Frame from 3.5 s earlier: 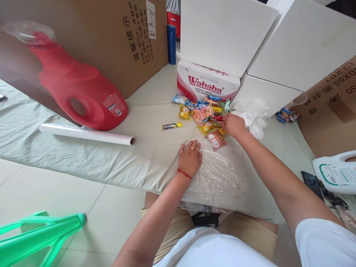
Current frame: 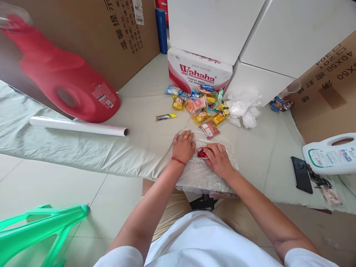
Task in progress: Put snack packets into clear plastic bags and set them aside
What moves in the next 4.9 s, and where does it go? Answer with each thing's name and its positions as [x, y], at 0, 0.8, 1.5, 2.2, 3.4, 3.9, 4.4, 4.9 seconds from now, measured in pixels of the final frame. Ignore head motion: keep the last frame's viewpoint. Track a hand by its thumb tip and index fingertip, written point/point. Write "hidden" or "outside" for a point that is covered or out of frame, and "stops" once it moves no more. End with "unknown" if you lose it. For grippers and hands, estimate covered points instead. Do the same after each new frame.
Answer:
red snack packet: [204, 153] [205, 160] [206, 164] [204, 157] stops
pink snack packet: [197, 104] [197, 104] [197, 104] [197, 104] [184, 106] stops
left hand: [194, 140]/[195, 134] [194, 141]/[195, 134] [194, 141]/[195, 134] [193, 141]/[195, 134] [192, 141]/[194, 135] [192, 141]/[195, 135] [191, 139]/[193, 134] [188, 138]/[188, 130]
right hand: [206, 158]/[202, 151] [203, 162]/[201, 152] [207, 169]/[202, 156] [201, 165]/[199, 149] [192, 117]/[193, 114] [222, 115]/[219, 119] [227, 194]/[223, 188] [224, 183]/[219, 184]

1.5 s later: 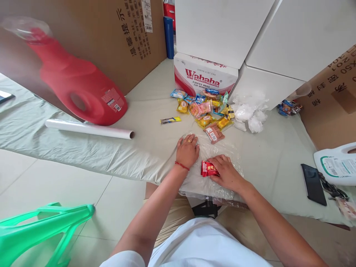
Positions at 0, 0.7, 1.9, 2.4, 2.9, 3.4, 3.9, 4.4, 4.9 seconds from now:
red snack packet: [210, 169] [208, 162] stops
clear plastic bag: [211, 172] [210, 169] [211, 172] [213, 171] [215, 171] [214, 166] [207, 153] stops
pink snack packet: [202, 108] [202, 108] [189, 110] stops
left hand: [198, 145]/[199, 138] [197, 145]/[199, 138] [196, 145]/[198, 139] [196, 145]/[199, 139] [195, 143]/[197, 138] [192, 142]/[192, 134] [176, 140]/[177, 135] [210, 178]/[217, 169] [197, 149]/[191, 141]
right hand: [211, 175]/[206, 161] [205, 170]/[203, 153] [196, 121]/[197, 118] [226, 120]/[224, 123] [232, 203]/[227, 196] [229, 191]/[223, 192] [220, 150]/[222, 155] [220, 150]/[224, 155] [222, 152]/[221, 156]

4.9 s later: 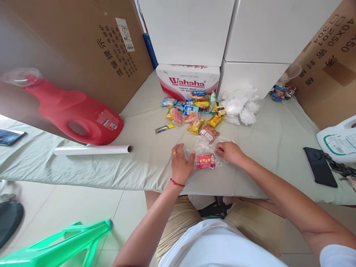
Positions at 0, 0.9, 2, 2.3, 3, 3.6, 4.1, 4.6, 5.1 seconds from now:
left hand: [192, 152]/[186, 145] [188, 144]/[189, 152] [175, 155]/[172, 154] [186, 166]/[185, 158] [165, 166]/[167, 173] [200, 159]/[204, 153] [205, 164]/[209, 158] [205, 165]/[206, 159] [198, 166]/[201, 170]
right hand: [217, 150]/[218, 154] [200, 172]/[196, 161] [201, 173]/[196, 159] [202, 173]/[197, 160] [203, 173]/[196, 160] [207, 172]/[201, 155] unknown

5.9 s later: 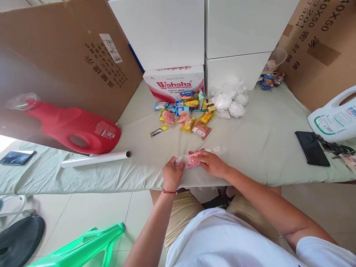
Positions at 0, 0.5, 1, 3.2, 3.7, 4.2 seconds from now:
red snack packet: [195, 159] [200, 158] [201, 157] hidden [278, 84] [281, 86]
clear plastic bag: [196, 158] [203, 157] [203, 157] hidden [278, 84] [281, 86]
left hand: [184, 162]/[181, 166] [197, 156]/[198, 158] [199, 158]/[193, 157] unknown
right hand: [198, 162]/[191, 160] [206, 162]/[200, 162] [214, 154]/[215, 151] unknown

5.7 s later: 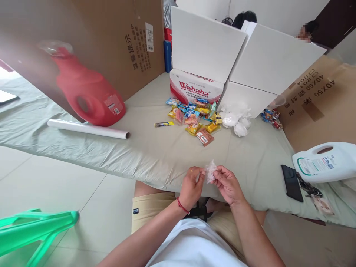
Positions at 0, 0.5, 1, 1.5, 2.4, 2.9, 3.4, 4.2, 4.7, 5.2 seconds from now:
clear plastic bag: [211, 171] [204, 176] [198, 180] [200, 173] [197, 170] [194, 159] [199, 165] [206, 169] [200, 173] [198, 173]
left hand: [207, 172]/[206, 172] [193, 159]/[190, 169] [190, 158]/[193, 170] [191, 159]/[190, 166] [190, 149]/[185, 154] [182, 158]/[179, 162] [193, 155]/[192, 156] [192, 152]/[190, 156] [176, 148]/[174, 152] [178, 150]/[178, 155]
right hand: [215, 171]/[214, 173] [219, 162]/[219, 162] [201, 164]/[201, 167] [210, 163]/[209, 164] [211, 175]/[208, 167] [206, 166]/[207, 170] [202, 167]/[203, 170] [213, 173]/[218, 161] [225, 166]/[224, 172] [220, 170]/[215, 162]

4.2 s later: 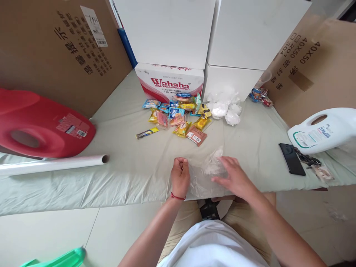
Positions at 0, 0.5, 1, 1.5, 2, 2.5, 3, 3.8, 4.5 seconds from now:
clear plastic bag: [207, 171] [201, 177] [199, 178] [202, 179] [200, 182] [196, 170] [190, 159] [186, 169] [188, 170]
left hand: [188, 158]/[186, 163] [168, 158]/[168, 163] [171, 159]/[172, 165] [169, 169]/[171, 173] [169, 169]/[171, 172] [163, 181]/[159, 176] [178, 165]/[172, 162] [156, 182]/[158, 188] [166, 187]/[174, 175]
right hand: [215, 175]/[217, 160] [226, 164]/[226, 169] [222, 171]/[215, 163] [203, 152]/[200, 151] [200, 156]/[199, 157] [181, 137]/[183, 140] [168, 138]/[175, 141] unknown

